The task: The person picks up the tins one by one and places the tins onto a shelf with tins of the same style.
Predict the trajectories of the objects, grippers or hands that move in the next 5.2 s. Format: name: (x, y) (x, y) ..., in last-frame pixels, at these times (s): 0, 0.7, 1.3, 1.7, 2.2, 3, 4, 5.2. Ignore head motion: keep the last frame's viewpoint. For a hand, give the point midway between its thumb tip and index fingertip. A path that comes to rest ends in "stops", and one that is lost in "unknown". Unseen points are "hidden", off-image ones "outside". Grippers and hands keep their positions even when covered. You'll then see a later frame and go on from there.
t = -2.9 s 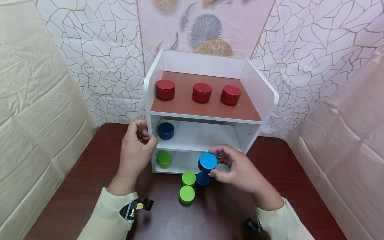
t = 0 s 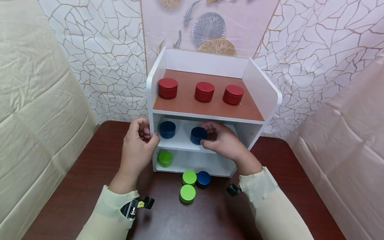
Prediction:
right hand: (205, 135) (206, 133) (210, 137) (213, 144) (216, 156) (214, 169) (211, 172) (206, 175)

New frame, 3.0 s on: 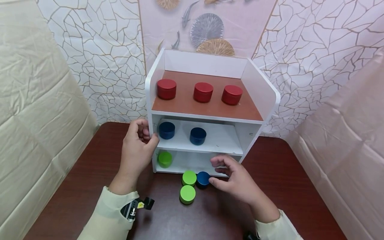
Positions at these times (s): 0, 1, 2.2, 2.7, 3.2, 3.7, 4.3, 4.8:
right hand: (214, 169) (211, 172) (206, 176) (206, 177) (206, 178) (207, 178) stops

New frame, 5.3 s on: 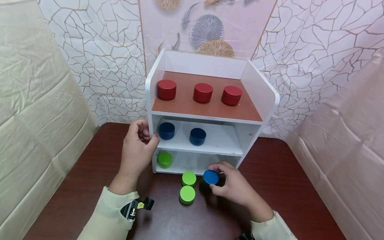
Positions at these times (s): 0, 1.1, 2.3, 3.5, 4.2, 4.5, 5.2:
blue round tin: (210, 178) (218, 168) (220, 145) (220, 138) stops
right hand: (212, 177) (219, 167) (224, 143) (223, 134) (224, 134) (226, 138) (222, 151)

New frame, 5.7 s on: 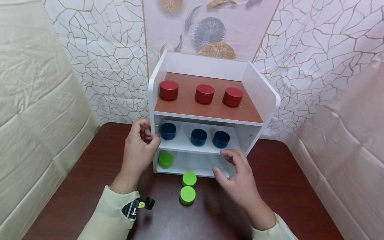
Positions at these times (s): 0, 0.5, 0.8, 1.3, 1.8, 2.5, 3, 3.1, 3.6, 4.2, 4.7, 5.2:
right hand: (220, 160) (209, 175) (201, 184) (195, 191) (194, 195) (192, 196) (192, 196) (192, 195) (192, 195) (192, 197) (194, 195) (195, 192)

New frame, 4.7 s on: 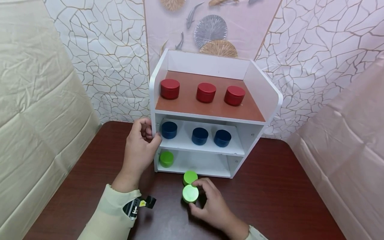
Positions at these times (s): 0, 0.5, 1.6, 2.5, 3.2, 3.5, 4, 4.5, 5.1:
green round tin: (190, 194) (192, 191) (200, 172) (201, 161) (198, 160) stops
right hand: (195, 194) (197, 191) (205, 172) (205, 159) (202, 159) (201, 161) (200, 161) (200, 161) (203, 163)

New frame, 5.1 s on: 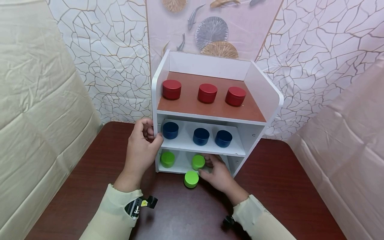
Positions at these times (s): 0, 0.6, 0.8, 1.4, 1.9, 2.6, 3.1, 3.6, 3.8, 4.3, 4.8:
right hand: (204, 163) (207, 167) (206, 170) (200, 177) (196, 179) (195, 178) (195, 178) (195, 178) (195, 178) (198, 176) (202, 173)

